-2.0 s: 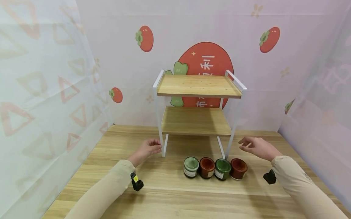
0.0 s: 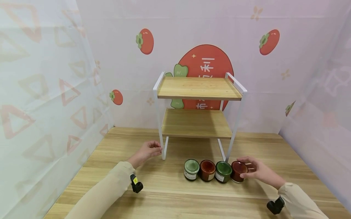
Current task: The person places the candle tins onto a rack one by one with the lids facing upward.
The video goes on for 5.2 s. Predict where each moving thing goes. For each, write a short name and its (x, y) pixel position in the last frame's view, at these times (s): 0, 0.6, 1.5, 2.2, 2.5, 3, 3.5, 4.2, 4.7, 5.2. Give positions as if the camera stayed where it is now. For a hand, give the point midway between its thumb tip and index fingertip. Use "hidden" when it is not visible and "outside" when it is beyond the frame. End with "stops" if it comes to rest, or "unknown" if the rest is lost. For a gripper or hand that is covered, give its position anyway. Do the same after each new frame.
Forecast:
dark red candle jar with silver lid: (239, 172) (239, 172) (239, 172) (239, 171) (243, 163) (241, 151) (236, 149) (232, 150) stops
right hand: (241, 168) (239, 170) (239, 173) (239, 172) (243, 164) (242, 151) (237, 148) (233, 148) (231, 148) (230, 149)

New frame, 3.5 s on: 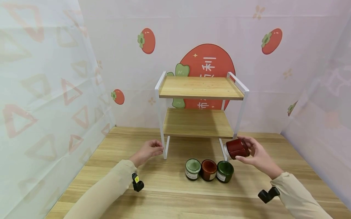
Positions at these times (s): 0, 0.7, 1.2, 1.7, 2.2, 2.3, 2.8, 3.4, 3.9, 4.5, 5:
dark red candle jar with silver lid: (237, 148) (234, 150) (233, 151) (233, 152) (232, 154) (232, 154) (230, 152) (228, 147) (227, 137) (219, 105) (197, 72)
right hand: (239, 148) (235, 148) (233, 148) (232, 148) (231, 151) (231, 151) (231, 151) (230, 145) (229, 135) (220, 101) (198, 68)

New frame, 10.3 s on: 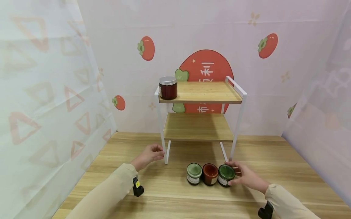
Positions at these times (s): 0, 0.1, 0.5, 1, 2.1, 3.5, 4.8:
dark green candle jar with black lid: (226, 175) (226, 175) (226, 175) (226, 176) (232, 155) (227, 149) (211, 86)
right hand: (228, 174) (228, 175) (227, 177) (227, 178) (232, 157) (229, 147) (212, 82)

